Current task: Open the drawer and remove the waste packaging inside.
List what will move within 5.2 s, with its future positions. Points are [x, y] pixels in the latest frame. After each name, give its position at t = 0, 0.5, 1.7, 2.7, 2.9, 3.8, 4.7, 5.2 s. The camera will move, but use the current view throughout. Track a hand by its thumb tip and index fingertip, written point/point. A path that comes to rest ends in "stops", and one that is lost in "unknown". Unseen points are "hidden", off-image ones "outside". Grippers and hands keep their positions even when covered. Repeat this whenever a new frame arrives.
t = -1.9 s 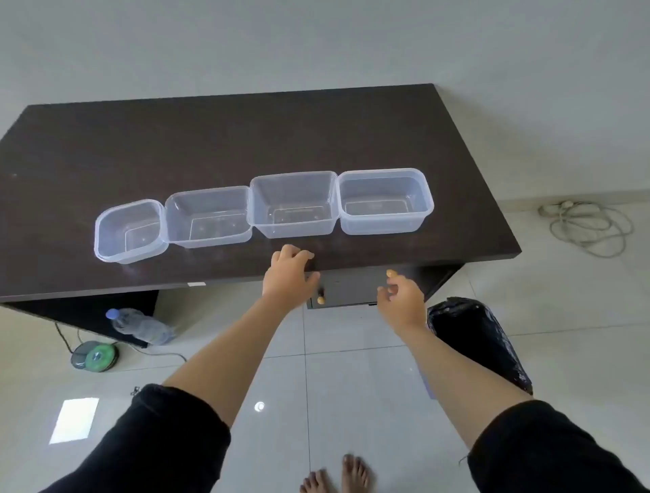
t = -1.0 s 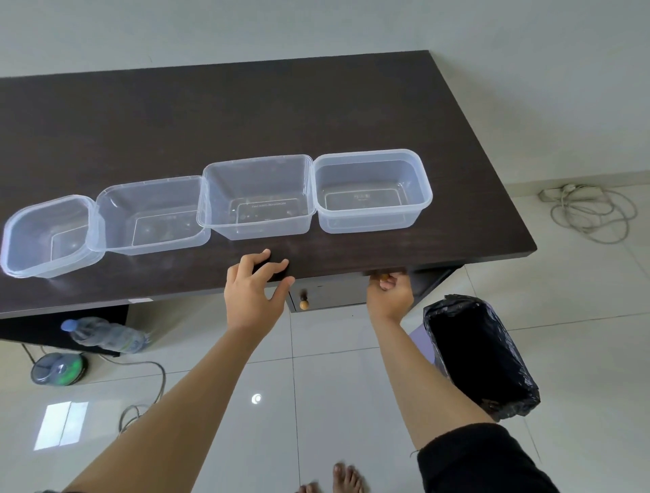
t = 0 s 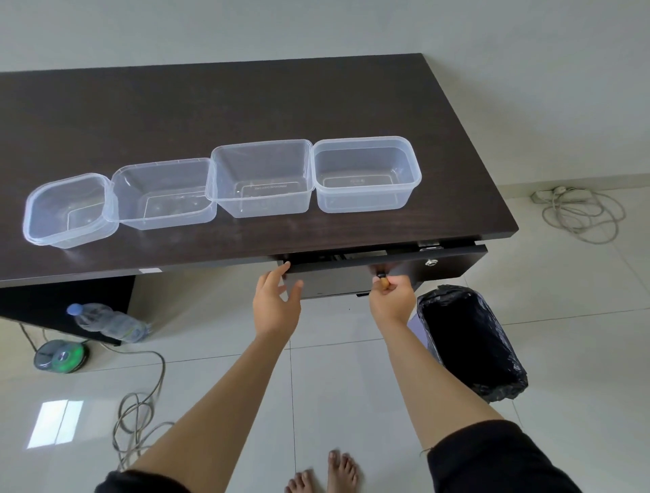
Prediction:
dark desk drawer: [380, 270] [389, 287] [397, 330] stops
bunch of clear and purple packaging: hidden [360, 322] [360, 322] [360, 322] [367, 324] [373, 317] [414, 311] [551, 302]
left hand: [297, 278]/[288, 261] [296, 329]/[295, 325] [306, 423]/[303, 415] [355, 347]/[344, 266] [356, 349]/[343, 273] [357, 324]/[355, 310] [406, 321]/[396, 315] [547, 299]/[534, 295]
right hand: [380, 279]/[386, 283] [393, 332]/[397, 336] [425, 426]/[433, 422] [389, 345]/[379, 265] [395, 346]/[368, 281] [402, 316]/[392, 314] [462, 300]/[460, 302] [604, 285]/[610, 297]

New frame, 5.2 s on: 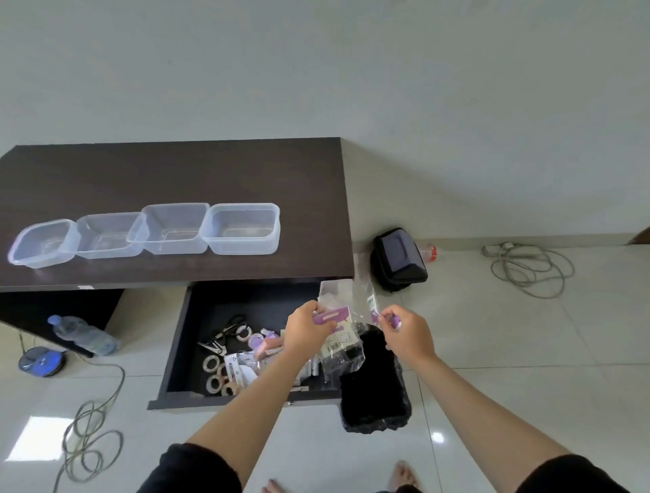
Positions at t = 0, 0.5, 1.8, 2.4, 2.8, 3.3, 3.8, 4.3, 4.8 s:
bunch of clear and purple packaging: [342, 327] [397, 370] [374, 386] stops
clear plastic wrapper with purple label: [283, 365] [283, 365] [283, 365] [283, 365] [283, 365] [288, 363] [302, 354] [300, 323] [359, 306]
white card packaging: [242, 369] [242, 369] [242, 369] [242, 369] [242, 369] [250, 368] [248, 375] [249, 344] [311, 309]
left hand: [334, 324]/[325, 320] [389, 364]/[386, 353] [399, 390]/[383, 376] [311, 362]/[304, 349] [270, 367]/[237, 346] [270, 376]/[251, 358] [252, 386]/[244, 377] [238, 353]/[237, 353] [298, 318]/[297, 326]
right hand: [379, 317]/[382, 326] [437, 365]/[432, 363] [417, 405]/[416, 396] [357, 348]/[356, 341] [292, 351]/[298, 329] [282, 370]/[294, 333] [294, 360]/[298, 350] [295, 326]/[302, 325] [362, 292]/[370, 288]

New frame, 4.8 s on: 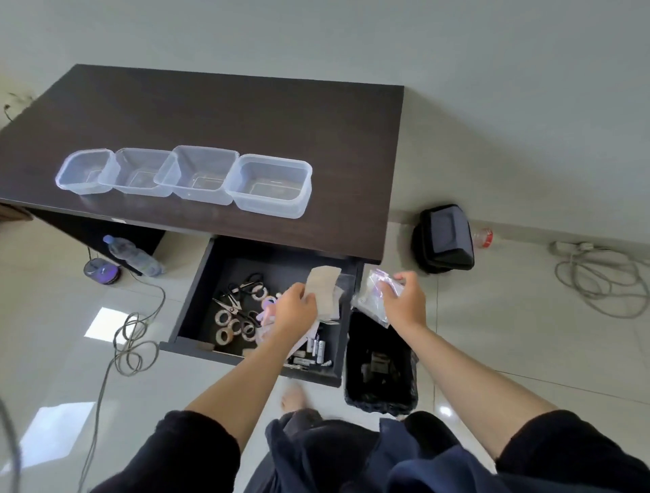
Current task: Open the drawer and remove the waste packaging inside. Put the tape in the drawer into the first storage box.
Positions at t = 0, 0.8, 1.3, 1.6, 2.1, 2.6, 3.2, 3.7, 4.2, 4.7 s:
clear plastic wrapper with purple label: [377, 295] [420, 363] [397, 348] [406, 351] hidden hidden hidden hidden hidden hidden
white card packaging: [322, 290] [391, 349] [387, 358] [388, 354] [397, 362] hidden hidden hidden hidden hidden
pink sticker sheets: [280, 310] [280, 310] [280, 310] [280, 310] [280, 310] [280, 310] [270, 300] [280, 293] stops
pale label sheets: [286, 336] [286, 336] [286, 336] [286, 336] [286, 336] [286, 336] [303, 322] [308, 330] stops
left hand: [307, 295]/[305, 303] [378, 361]/[381, 357] [381, 361]/[366, 351] [382, 364]/[368, 354] [381, 313]/[382, 307] [240, 311]/[241, 304] [228, 322]/[229, 312] [224, 330]/[230, 314] [224, 327]/[232, 317] [215, 323]/[221, 316]
right hand: [383, 281]/[393, 278] [417, 355]/[427, 357] [396, 355]/[402, 353] [408, 363]/[412, 365] [403, 327]/[405, 328] [289, 296]/[294, 303] [248, 332]/[246, 327] [254, 330]/[256, 318] [257, 325]/[246, 324] [253, 319]/[240, 316]

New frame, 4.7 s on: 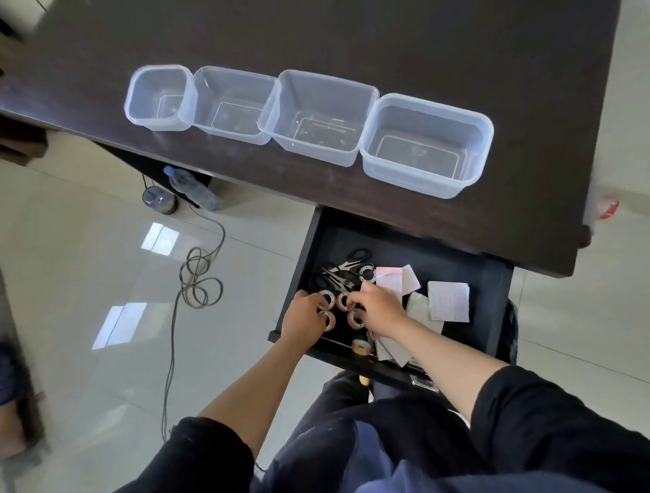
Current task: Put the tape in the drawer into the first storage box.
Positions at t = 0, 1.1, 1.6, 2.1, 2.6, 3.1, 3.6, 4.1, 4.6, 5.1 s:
pair of tape rolls: [326, 310] [184, 262] [131, 147] [159, 96] [159, 105] stops
pair of tape rolls: [351, 310] [218, 258] [155, 133] [170, 90] [177, 106] stops
pair of tape rolls: [362, 347] [362, 347] [362, 347] [362, 347] [362, 347] [362, 347] [362, 347] [362, 347] [367, 342] [369, 331]
pale label sheets: [414, 323] [414, 323] [414, 323] [414, 323] [414, 323] [414, 323] [414, 323] [414, 323] [421, 320] [442, 316]
left hand: [319, 309]/[324, 298] [170, 268]/[175, 259] [111, 150]/[116, 141] [143, 93]/[148, 83] [135, 90]/[141, 82] [121, 190]/[130, 182] [236, 285]/[245, 274] [334, 319]/[338, 309] [366, 345]/[364, 338] [360, 342]/[357, 339]
right hand: [363, 308]/[346, 302] [210, 266]/[206, 258] [144, 137]/[142, 129] [160, 85]/[163, 84] [159, 87]/[163, 91] [143, 181]/[148, 186] [261, 289]/[265, 285] [375, 332]/[374, 323] [378, 348]/[393, 320] [429, 354]/[416, 323]

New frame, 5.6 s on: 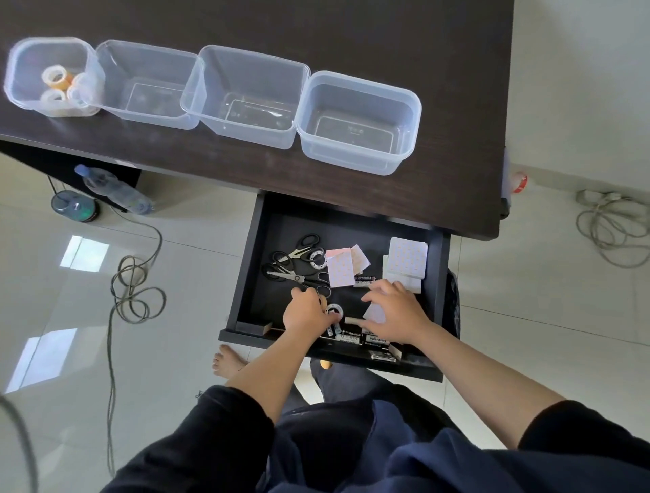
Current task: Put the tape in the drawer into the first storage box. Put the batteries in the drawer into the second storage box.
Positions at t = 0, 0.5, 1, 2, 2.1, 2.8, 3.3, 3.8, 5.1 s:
pair of tape rolls: [332, 313] [318, 311] [297, 296] [290, 297] [290, 296] [192, 265] [24, 177] [22, 70] [47, 75]
pair of tape rolls: [318, 259] [318, 259] [318, 259] [320, 269] [321, 267] [223, 244] [72, 163] [60, 71] [74, 71]
pink sticker sheets: [345, 264] [344, 269] [350, 289] [350, 307] stops
left hand: [340, 314]/[315, 302] [312, 309]/[311, 306] [291, 297]/[292, 287] [284, 296]/[285, 290] [282, 295]/[283, 290] [179, 256]/[185, 255] [3, 177]/[14, 177] outside/[1, 52] [125, 249]/[131, 232]
right hand: [360, 320]/[362, 297] [346, 291]/[338, 250] [345, 312]/[357, 283] [323, 266]/[325, 262] [327, 266]/[323, 264] [222, 249]/[219, 238] [60, 171]/[58, 157] [45, 68]/[41, 58] [155, 249]/[157, 232]

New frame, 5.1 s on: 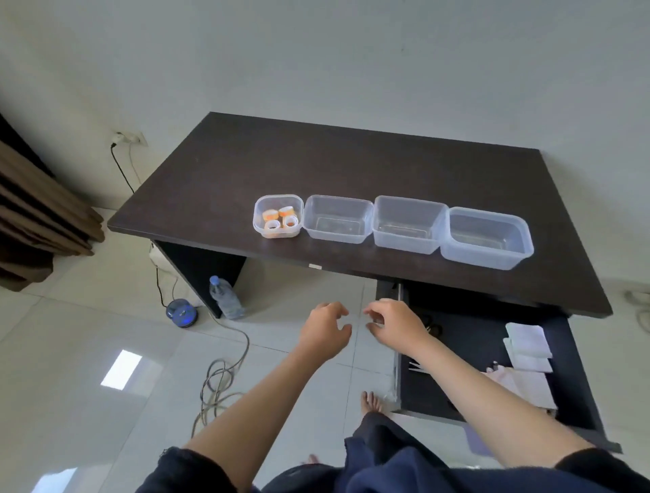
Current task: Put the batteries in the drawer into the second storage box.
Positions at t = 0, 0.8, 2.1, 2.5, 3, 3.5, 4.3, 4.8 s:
pink sticker sheets: [503, 381] [503, 388] [453, 340] stops
pale label sheets: [530, 374] [523, 377] [511, 329] [516, 330] [522, 325] stops
lilac label sheet: hidden hidden [537, 391] [537, 391] [531, 392] [517, 392] [503, 363] [503, 363]
square label sheet: [528, 340] [528, 340] [514, 329] [517, 332] [503, 339] stops
left hand: [348, 322]/[345, 311] [499, 390]/[487, 373] [453, 341]/[445, 320] [480, 359]/[471, 347] [502, 395]/[484, 359] [507, 406]/[495, 372] [506, 410]/[494, 384] [517, 425]/[501, 411]
right hand: [367, 323]/[363, 312] [530, 401]/[515, 370] [514, 338]/[509, 328] [543, 345]/[540, 345] [524, 388]/[507, 359] [531, 405]/[520, 389] [536, 400]/[518, 386] [535, 421]/[516, 407]

